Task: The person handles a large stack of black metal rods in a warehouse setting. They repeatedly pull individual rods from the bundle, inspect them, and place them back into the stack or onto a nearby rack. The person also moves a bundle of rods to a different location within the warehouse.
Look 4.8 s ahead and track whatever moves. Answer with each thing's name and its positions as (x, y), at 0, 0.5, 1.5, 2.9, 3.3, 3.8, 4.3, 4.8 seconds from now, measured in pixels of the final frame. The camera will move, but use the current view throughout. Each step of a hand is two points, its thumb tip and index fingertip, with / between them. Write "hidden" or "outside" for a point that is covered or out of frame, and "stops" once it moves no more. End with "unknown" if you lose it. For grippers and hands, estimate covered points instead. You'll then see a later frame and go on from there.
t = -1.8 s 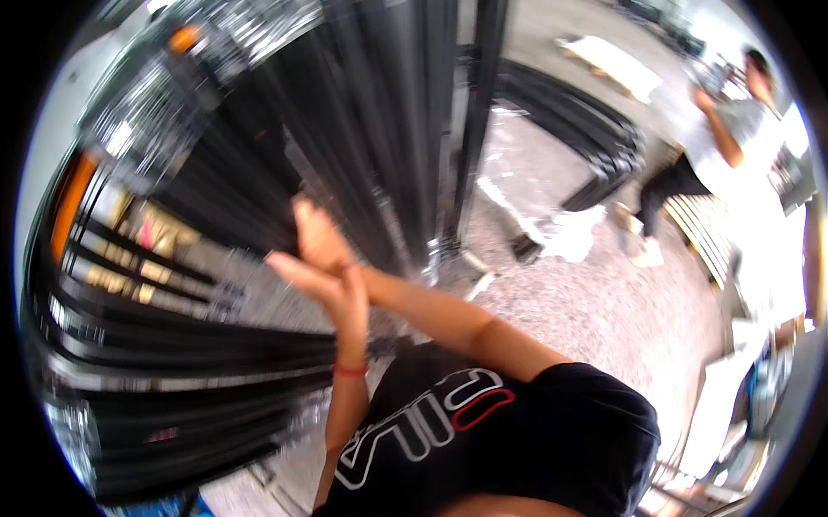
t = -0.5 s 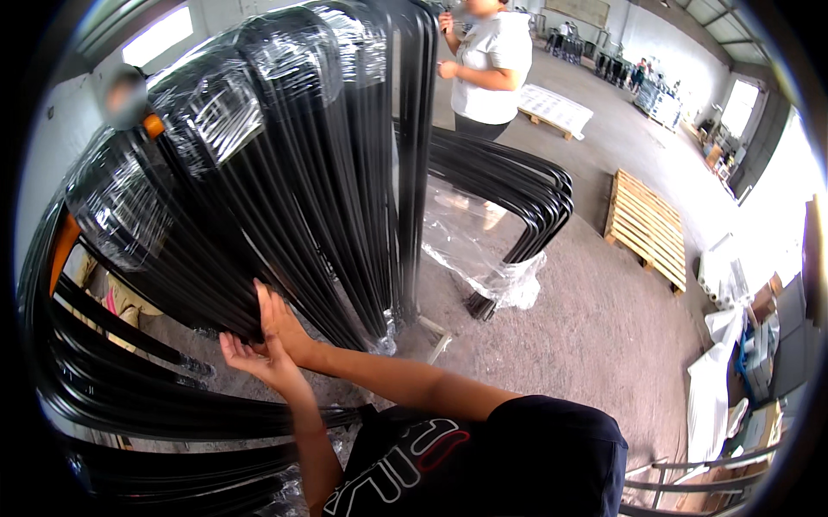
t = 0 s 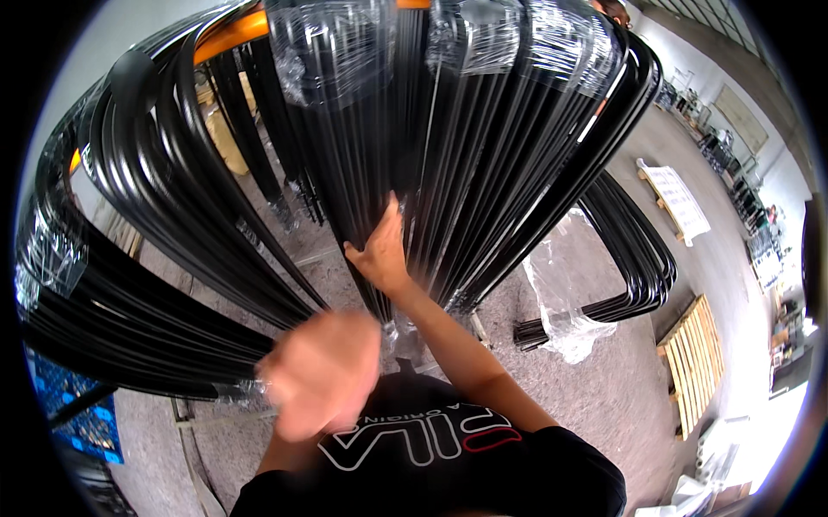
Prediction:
plastic-wrapped bundle of black bent rods: (356, 155) (346, 164) (331, 148) (332, 162) (382, 170) (413, 173) (345, 183) (345, 183)
right hand: (347, 242)/(391, 192) (346, 240)/(391, 191) (360, 233)/(379, 201) (427, 243)/(450, 215) (450, 249)/(469, 225) (450, 277)/(438, 251) (497, 287)/(492, 259) (427, 275)/(415, 250)

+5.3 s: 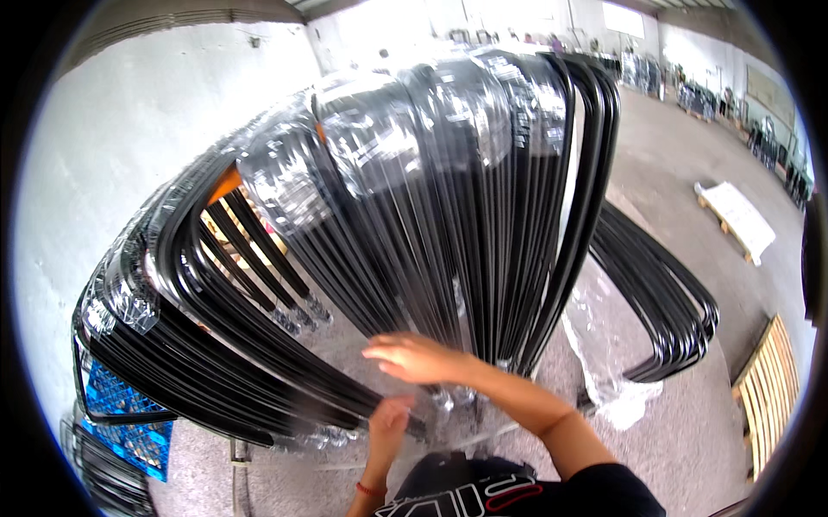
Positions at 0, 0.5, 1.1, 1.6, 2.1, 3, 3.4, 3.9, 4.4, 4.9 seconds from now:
left hand: (404, 414)/(407, 403) (449, 419)/(459, 410) (483, 396)/(499, 380) (464, 376)/(455, 338) (496, 315)/(463, 286) (502, 270)/(461, 253) (499, 279)/(465, 256) (499, 282)/(464, 258) (495, 282)/(462, 257) (493, 283)/(462, 257)
right hand: (385, 366)/(369, 351) (484, 414)/(479, 402) (514, 425)/(515, 411) (547, 337)/(547, 311) (565, 269)/(589, 229) (557, 242)/(577, 209) (562, 247)/(581, 216) (559, 248)/(581, 217) stops

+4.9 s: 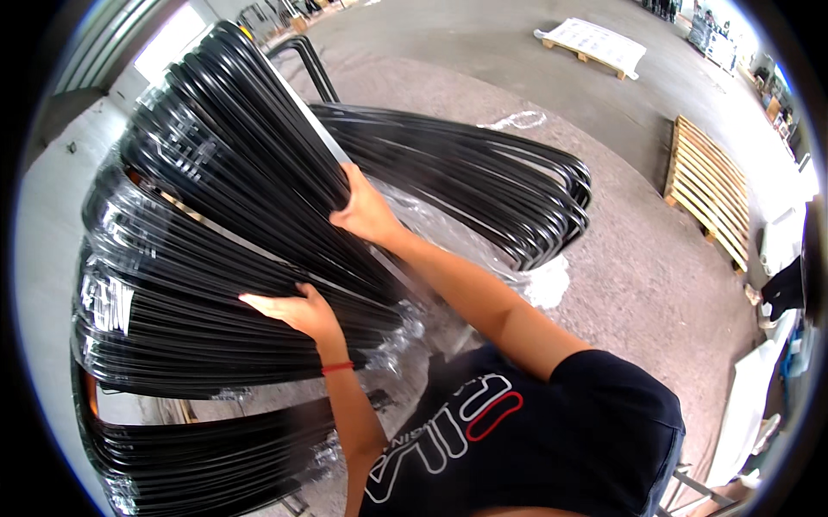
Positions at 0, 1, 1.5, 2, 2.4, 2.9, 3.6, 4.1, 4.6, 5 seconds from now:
left hand: (298, 285)/(245, 296) (297, 288)/(249, 297) (297, 289)/(248, 297) (297, 288)/(249, 297) (296, 287)/(248, 297) (297, 289)/(247, 297) (301, 294)/(250, 298) (299, 305)/(247, 297) (275, 369)/(255, 354) (223, 440)/(206, 468)
right hand: (334, 214)/(340, 167) (335, 216)/(344, 166) (334, 217)/(342, 167) (335, 217)/(342, 167) (335, 216)/(341, 166) (335, 216)/(344, 167) (337, 216)/(345, 165) (338, 214)/(347, 165) (349, 201)/(352, 157) (348, 196)/(350, 157)

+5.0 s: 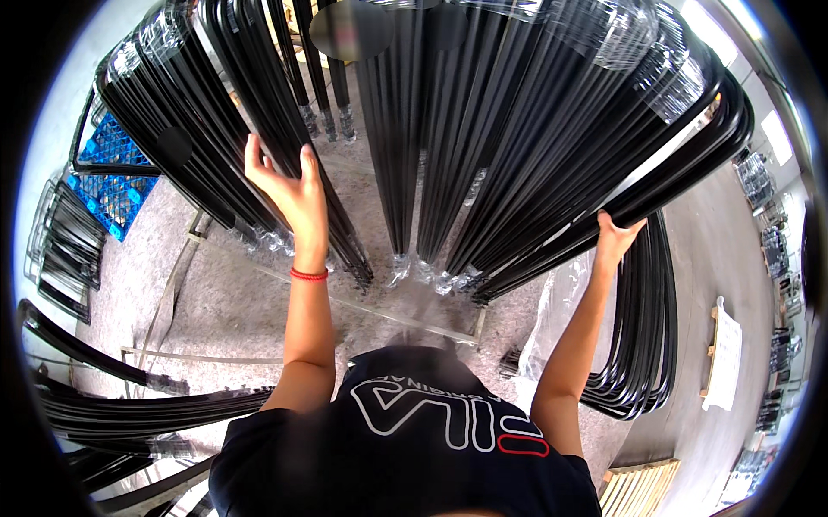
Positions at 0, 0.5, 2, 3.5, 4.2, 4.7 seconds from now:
bundle of unwrapped black bent rods: (272, 116) (292, 155) (298, 139) (343, 109) (329, 116) (342, 113)
left hand: (307, 146)/(255, 135) (303, 127)/(290, 115) (296, 160)/(300, 131) (319, 175)/(338, 151) (319, 194)/(340, 160) (337, 187)/(342, 171)
right hand: (606, 209)/(635, 201) (592, 216)/(634, 219) (316, 190)/(323, 145) (329, 187)/(353, 148) (305, 185)/(342, 154) (315, 185)/(350, 165)

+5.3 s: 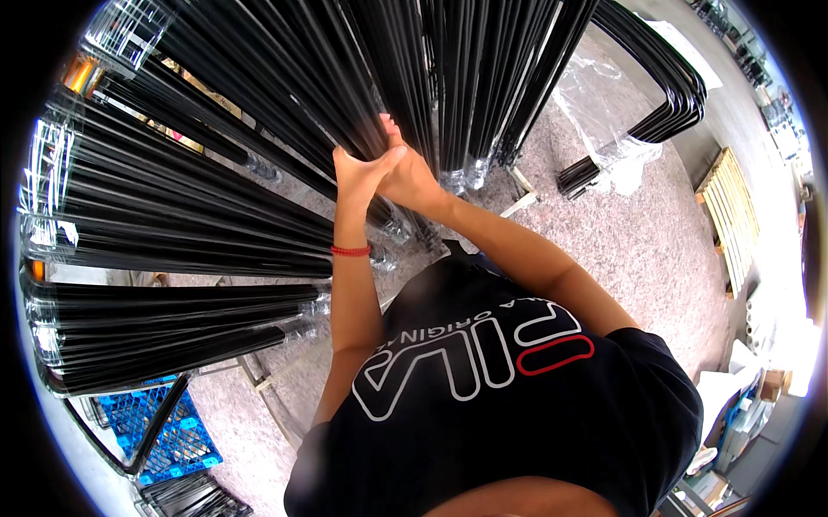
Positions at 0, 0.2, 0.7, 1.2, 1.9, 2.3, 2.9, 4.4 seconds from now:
bundle of unwrapped black bent rods: (323, 78) (325, 83) (327, 82) (327, 82) (334, 90) stops
right hand: (363, 169)/(380, 115) (364, 169)/(381, 116) (365, 170)/(382, 117) (367, 170)/(376, 125) (380, 176)/(380, 143) (390, 162)/(383, 139) (384, 175)/(374, 144) (380, 173)/(375, 140)

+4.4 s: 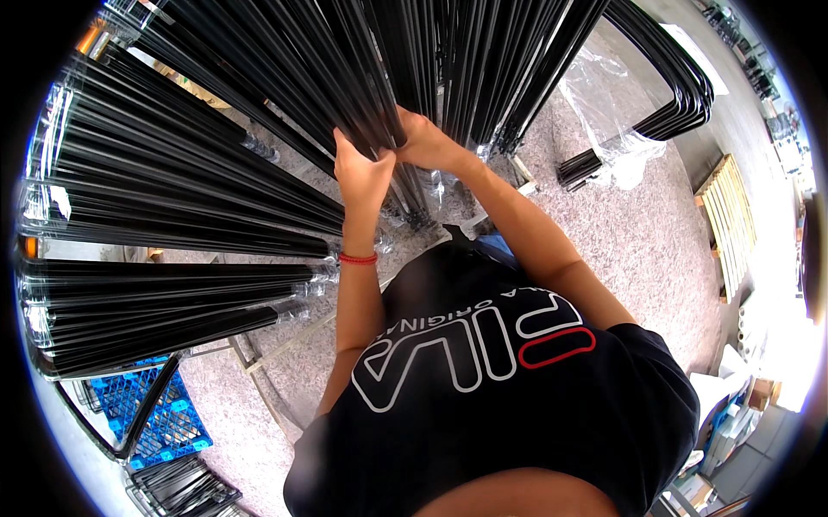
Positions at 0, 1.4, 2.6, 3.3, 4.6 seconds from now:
bundle of unwrapped black bent rods: (343, 71) (347, 70) (344, 72) (349, 73) (363, 32)
left hand: (385, 143)/(362, 126) (381, 143)/(358, 136) (383, 141)/(357, 137) (394, 142)/(357, 142) (403, 148)/(391, 127)
right hand: (382, 151)/(378, 118) (379, 151)/(393, 120) (380, 144)/(386, 116) (398, 144)/(388, 125) (399, 151)/(383, 126)

